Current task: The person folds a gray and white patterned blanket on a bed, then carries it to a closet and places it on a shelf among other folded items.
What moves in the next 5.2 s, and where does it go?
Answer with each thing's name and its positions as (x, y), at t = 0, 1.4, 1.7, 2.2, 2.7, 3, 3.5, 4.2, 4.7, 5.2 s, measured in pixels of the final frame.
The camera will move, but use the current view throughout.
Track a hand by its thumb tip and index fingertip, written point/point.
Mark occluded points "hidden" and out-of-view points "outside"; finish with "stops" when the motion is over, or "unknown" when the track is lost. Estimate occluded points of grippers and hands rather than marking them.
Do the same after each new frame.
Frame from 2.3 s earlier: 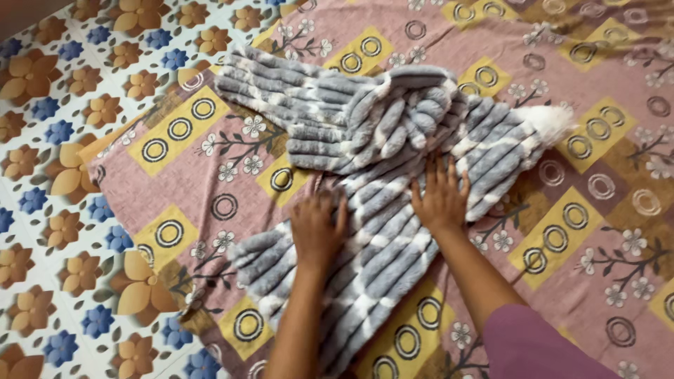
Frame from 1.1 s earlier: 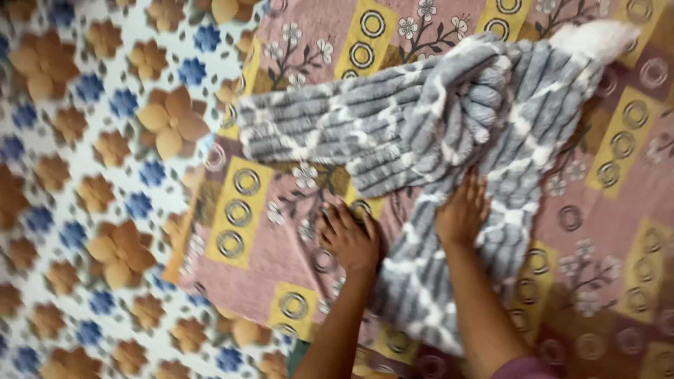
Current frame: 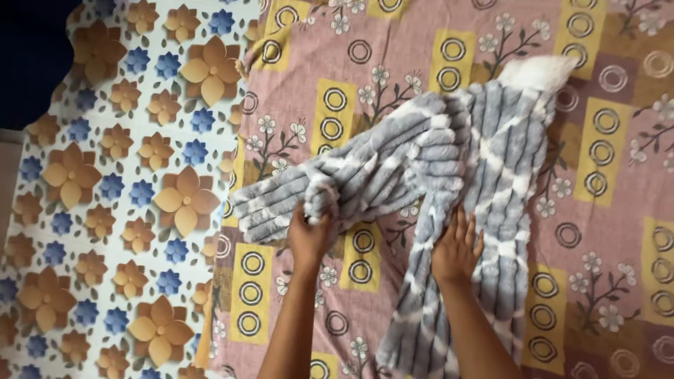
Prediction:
gray and white patterned fleece garment (blanket): (448, 189) (427, 181) (423, 174) (422, 170) (425, 180) (432, 179) (445, 182) (450, 181) (444, 189) (444, 189)
left hand: (324, 210)/(305, 201) (244, 205)/(229, 204) (289, 218)/(287, 196) (261, 211)/(254, 210) (234, 210)/(239, 210) (261, 210)/(254, 199) (263, 205)/(259, 202) (356, 176)/(341, 147) (373, 177)/(358, 149) (371, 180)/(357, 151)
right hand: (445, 234)/(459, 210) (357, 194)/(363, 187) (295, 200)/(310, 184) (331, 177)/(354, 161) (253, 203)/(260, 198) (387, 184)/(401, 191) (421, 189)/(430, 191) (455, 179)/(482, 162) (481, 168)/(510, 148) (483, 120)/(527, 103)

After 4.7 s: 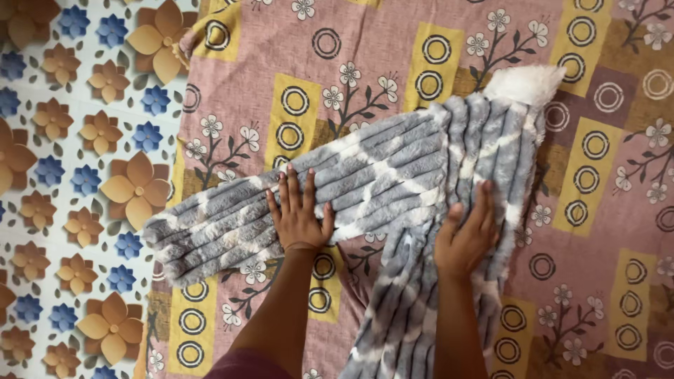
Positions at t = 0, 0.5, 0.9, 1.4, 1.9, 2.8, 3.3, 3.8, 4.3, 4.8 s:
gray and white patterned fleece garment (blanket): (411, 205) (411, 205) (411, 205) (411, 205) (411, 205) (421, 216) (412, 232) (407, 243) (400, 234) (388, 237)
left hand: (327, 203)/(309, 170) (324, 205)/(308, 172) (324, 205)/(308, 172) (327, 203)/(312, 169) (321, 203)/(308, 171) (410, 325)/(370, 305) (383, 351)/(361, 347) (298, 306)/(298, 297) (226, 258)/(230, 262) (214, 250)/(213, 240)
right hand: (447, 201)/(480, 178) (452, 142)/(502, 122) (444, 211)/(489, 194) (426, 258)/(477, 243) (430, 252)/(466, 239) (432, 254)/(465, 239) (430, 331)/(439, 294) (417, 298)/(420, 272) (362, 263)/(389, 230) (360, 261)/(387, 229)

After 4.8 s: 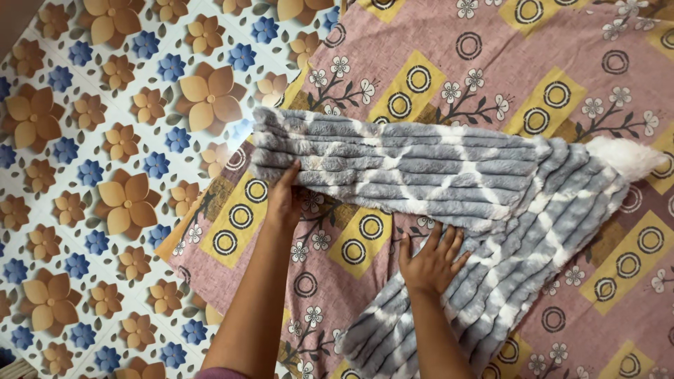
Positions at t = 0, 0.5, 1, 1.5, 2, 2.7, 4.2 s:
gray and white patterned fleece garment (blanket): (469, 216) (472, 230) (476, 241) (482, 309) (491, 305) (477, 269) (482, 267)
left hand: (298, 164)/(296, 157) (311, 233)/(322, 215) (337, 218)/(340, 226) (383, 368)/(355, 299) outside/(395, 319) (399, 369)/(375, 327) (490, 258)/(455, 227)
right hand: (405, 237)/(441, 222) (406, 240)/(442, 221) (421, 262)/(433, 242) (497, 328)/(453, 297) (490, 344)/(525, 327) (442, 348)/(454, 342) (553, 254)/(573, 264)

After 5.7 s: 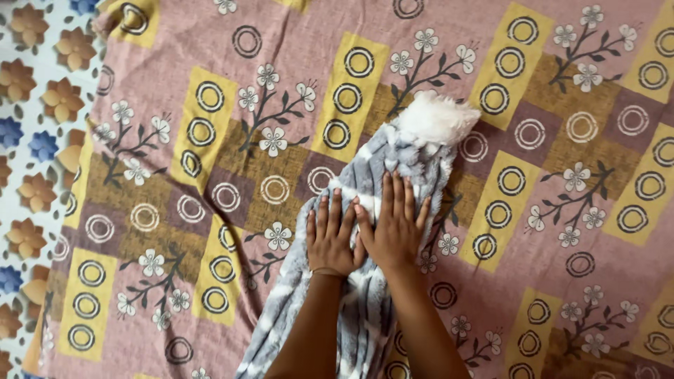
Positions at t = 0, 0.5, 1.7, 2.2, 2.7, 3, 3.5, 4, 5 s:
gray and white patterned fleece garment (blanket): (358, 247) (358, 247) (358, 247) (357, 262) (346, 285) (343, 298) stops
left hand: (359, 231)/(353, 198) (357, 234)/(352, 200) (359, 236)/(351, 202) (313, 339)/(260, 292) (284, 376)/(239, 346) outside/(291, 368) outside/(293, 359) outside/(297, 350) (333, 358)/(304, 337)
right hand: (360, 207)/(389, 175) (395, 173)/(443, 141) (381, 244)/(432, 227) (378, 323)/(387, 310) (334, 361)/(383, 328) (305, 372)/(322, 339) (302, 354)/(312, 319) (303, 349)/(313, 314) (416, 269)/(406, 254)

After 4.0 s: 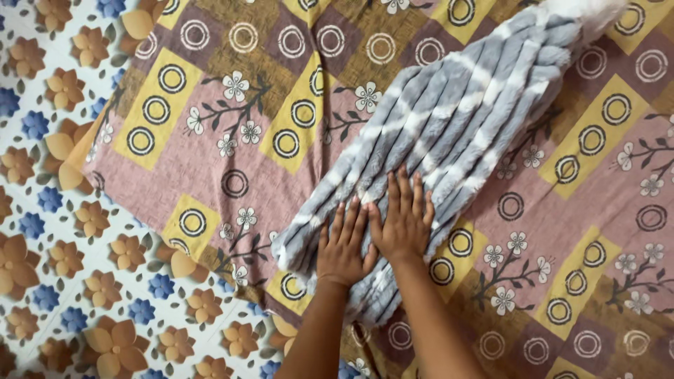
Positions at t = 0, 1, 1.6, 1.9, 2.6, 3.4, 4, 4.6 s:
gray and white patterned fleece garment (blanket): (437, 158) (437, 158) (431, 148) (423, 143) (401, 174) (382, 188) (386, 197) (387, 196)
left hand: (372, 243)/(364, 205) (411, 208)/(386, 180) (482, 132)/(474, 88) (478, 136)/(467, 94) (480, 138)/(470, 98) (389, 187)/(381, 155) (370, 177)/(370, 169) (387, 189)/(376, 161)
right hand: (372, 203)/(394, 171) (513, 151)/(500, 142) (577, 58)/(565, 66) (544, 53)/(525, 63) (493, 136)/(497, 102) (466, 92)/(478, 84) (406, 151)/(448, 107) (403, 136)/(445, 99)

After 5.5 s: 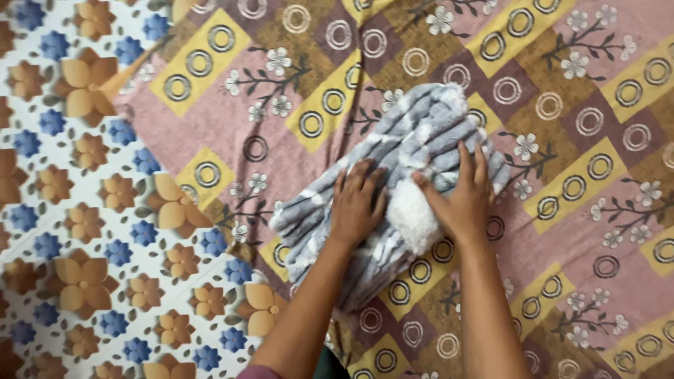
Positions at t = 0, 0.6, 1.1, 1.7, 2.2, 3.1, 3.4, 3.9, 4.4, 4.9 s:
gray and white patterned fleece garment (blanket): (388, 195) (384, 201) (361, 218) (356, 229) (383, 200) (383, 192) (383, 192) (383, 192) (386, 199) (389, 195)
left hand: (383, 192)/(376, 164) (323, 208)/(301, 193) (328, 252)/(312, 239) (336, 260)/(320, 237) (446, 159)/(427, 142) (403, 185)/(404, 155) (404, 185)/(405, 154) (354, 218)/(333, 192) (355, 241)/(341, 212) (334, 247)/(303, 212)
right hand: (413, 180)/(466, 141) (375, 248)/(379, 205) (361, 249)/(364, 229) (388, 209)/(415, 179) (466, 175)/(498, 143) (411, 169)/(420, 139) (412, 163)/(421, 135) (399, 203)/(423, 173) (389, 237)/(418, 199) (362, 247)/(398, 208)

